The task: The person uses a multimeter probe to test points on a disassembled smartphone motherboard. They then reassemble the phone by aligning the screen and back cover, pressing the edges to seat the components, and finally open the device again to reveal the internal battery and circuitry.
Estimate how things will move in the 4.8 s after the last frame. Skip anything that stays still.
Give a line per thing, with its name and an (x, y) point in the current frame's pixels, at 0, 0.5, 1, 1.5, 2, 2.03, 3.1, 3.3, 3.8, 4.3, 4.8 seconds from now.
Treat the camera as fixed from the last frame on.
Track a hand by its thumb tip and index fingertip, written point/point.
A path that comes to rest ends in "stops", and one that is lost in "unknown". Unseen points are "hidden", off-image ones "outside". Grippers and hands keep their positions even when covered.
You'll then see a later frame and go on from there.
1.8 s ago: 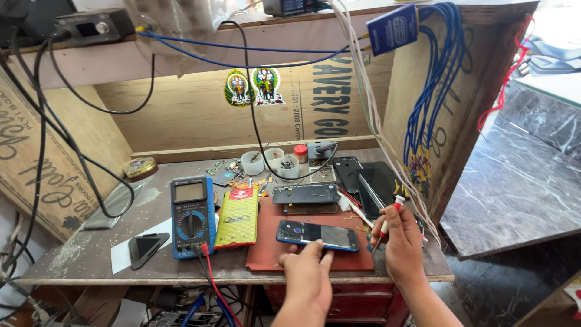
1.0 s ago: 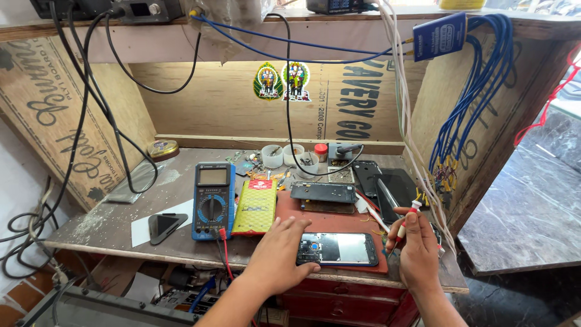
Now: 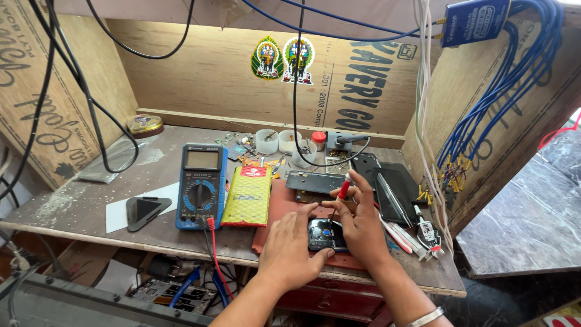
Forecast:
right hand: (338, 204)/(351, 170) (333, 205)/(342, 178) (330, 201)/(339, 179) (331, 202)/(339, 177) (329, 203)/(341, 178) (328, 203)/(342, 178) (331, 204)/(346, 178) (339, 204)/(348, 178) (342, 204)/(351, 176) (340, 204)/(347, 177) (331, 206)/(342, 180)

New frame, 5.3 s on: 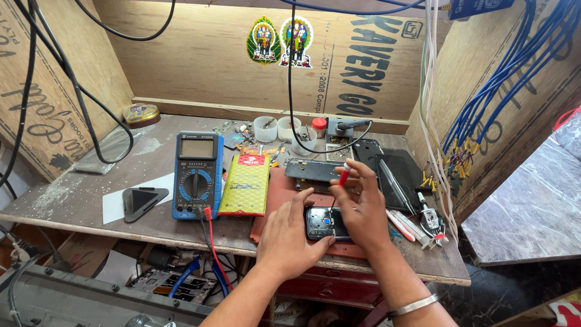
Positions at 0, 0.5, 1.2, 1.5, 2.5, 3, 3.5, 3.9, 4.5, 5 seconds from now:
blue smartphone without back cover: (338, 223) (337, 224) (342, 223) (345, 223) (372, 166) (347, 175) (351, 168) (358, 200) (335, 211) (331, 214)
red and white precision screwdriver: (342, 182) (339, 184) (379, 192) (388, 203) (403, 186) (366, 194) (377, 192) (416, 209) (380, 225) (368, 201)
left hand: (331, 240)/(309, 188) (331, 241)/(308, 188) (325, 245)/(311, 203) (326, 247)/(309, 202) (331, 240)/(304, 190) (328, 240)/(304, 189) (326, 240)/(303, 189) (315, 227)/(295, 186) (316, 222)/(295, 186) (318, 224)/(293, 194)
right hand: (334, 190)/(348, 162) (334, 193)/(347, 162) (381, 195)/(370, 179) (368, 230)/(379, 201) (379, 188)/(386, 179) (361, 195)/(355, 173) (367, 190)/(368, 172) (386, 203)/(385, 201) (357, 223)/(362, 218) (347, 200)/(352, 174)

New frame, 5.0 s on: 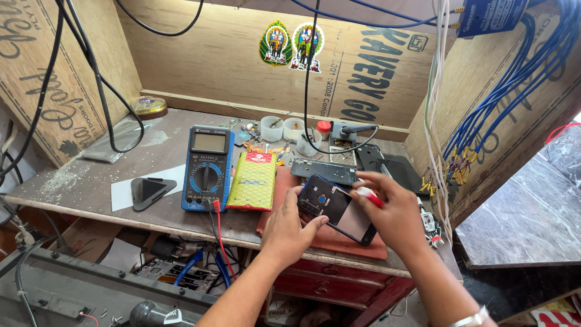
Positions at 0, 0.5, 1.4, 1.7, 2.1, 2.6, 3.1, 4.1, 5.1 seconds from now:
blue smartphone without back cover: (338, 210) (339, 212) (335, 207) (339, 211) (336, 216) (340, 221) (341, 221) (339, 221) (349, 225)
red and white precision screwdriver: (373, 199) (336, 180) (373, 241) (406, 231) (400, 201) (392, 200) (388, 200) (380, 203) (381, 201)
left hand: (325, 218)/(303, 190) (325, 220)/(301, 189) (324, 219)/(299, 188) (324, 221)/(300, 190) (329, 223)/(299, 198) (330, 223)/(306, 193) (327, 225)/(312, 199) (325, 225)/(312, 200) (353, 227)/(346, 215)
right hand: (354, 197)/(360, 174) (330, 186)/(323, 163) (361, 243)/(357, 232) (378, 232)/(377, 225) (402, 209)/(403, 178) (387, 205)/(410, 180) (382, 207)/(400, 181) (376, 206)/(388, 184) (374, 211)/(391, 182)

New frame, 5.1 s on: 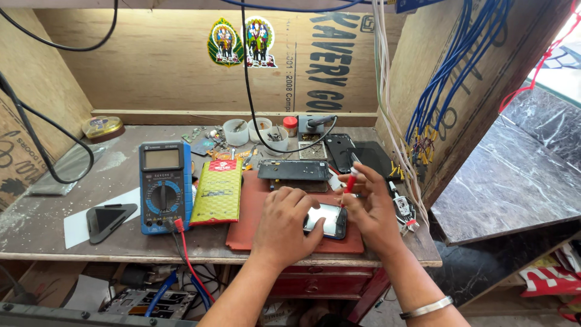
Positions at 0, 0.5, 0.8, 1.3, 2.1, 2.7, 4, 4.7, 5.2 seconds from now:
red and white precision screwdriver: (349, 188) (357, 183) (352, 184) (350, 185) (348, 185) (349, 185) (359, 178) (355, 177) (344, 182)
right hand: (344, 200)/(356, 167) (353, 193)/(366, 162) (349, 194)/(361, 163) (347, 195)/(357, 163) (340, 194)/(354, 165) (341, 194)/(357, 163) (355, 186)/(374, 156) (348, 188)/(364, 158) (334, 190)/(349, 160)

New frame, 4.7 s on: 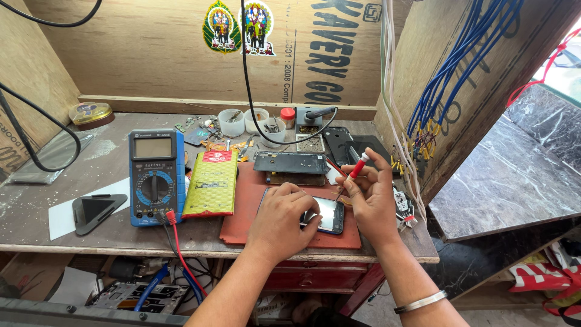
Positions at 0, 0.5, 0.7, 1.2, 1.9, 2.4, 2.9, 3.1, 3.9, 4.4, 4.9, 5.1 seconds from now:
red and white precision screwdriver: (355, 172) (344, 177) (343, 178) (348, 172) (348, 176) (352, 171) (352, 170) (354, 169) (348, 186) (342, 192) (342, 192) (339, 195)
right hand: (347, 182)/(365, 152) (334, 184)/(350, 154) (339, 183)/(347, 154) (337, 180)/(350, 152) (343, 180)/(355, 156) (346, 178)/(360, 153) (343, 181)/(362, 151) (343, 180)/(364, 149) (344, 198)/(356, 162) (339, 206)/(346, 167) (338, 207)/(344, 168) (338, 210)/(342, 173)

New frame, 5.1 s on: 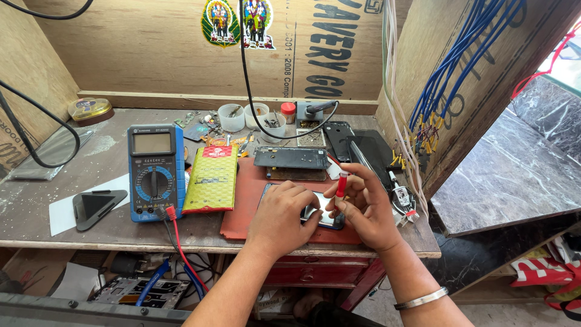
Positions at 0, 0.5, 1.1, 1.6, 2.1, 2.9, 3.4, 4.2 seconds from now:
blue smartphone without back cover: (319, 208) (319, 210) (312, 207) (314, 208) (316, 209) (317, 209) (329, 211) (391, 229)
red and white precision screwdriver: (340, 190) (339, 195) (346, 193) (352, 189) (347, 191) (359, 183) (362, 180) (375, 180)
left hand: (316, 215)/(311, 210) (317, 215)/(311, 210) (316, 214)/(311, 209) (316, 214)/(311, 208) (318, 213)/(311, 208) (319, 215)/(314, 210) (332, 234)/(331, 228) (312, 148)/(308, 149)
right hand: (339, 205)/(343, 167) (336, 205)/(344, 177) (343, 203)/(352, 172) (344, 196)/(354, 168) (346, 200)/(354, 170) (359, 190)/(372, 161) (360, 186)/(374, 158) (371, 184)/(386, 156)

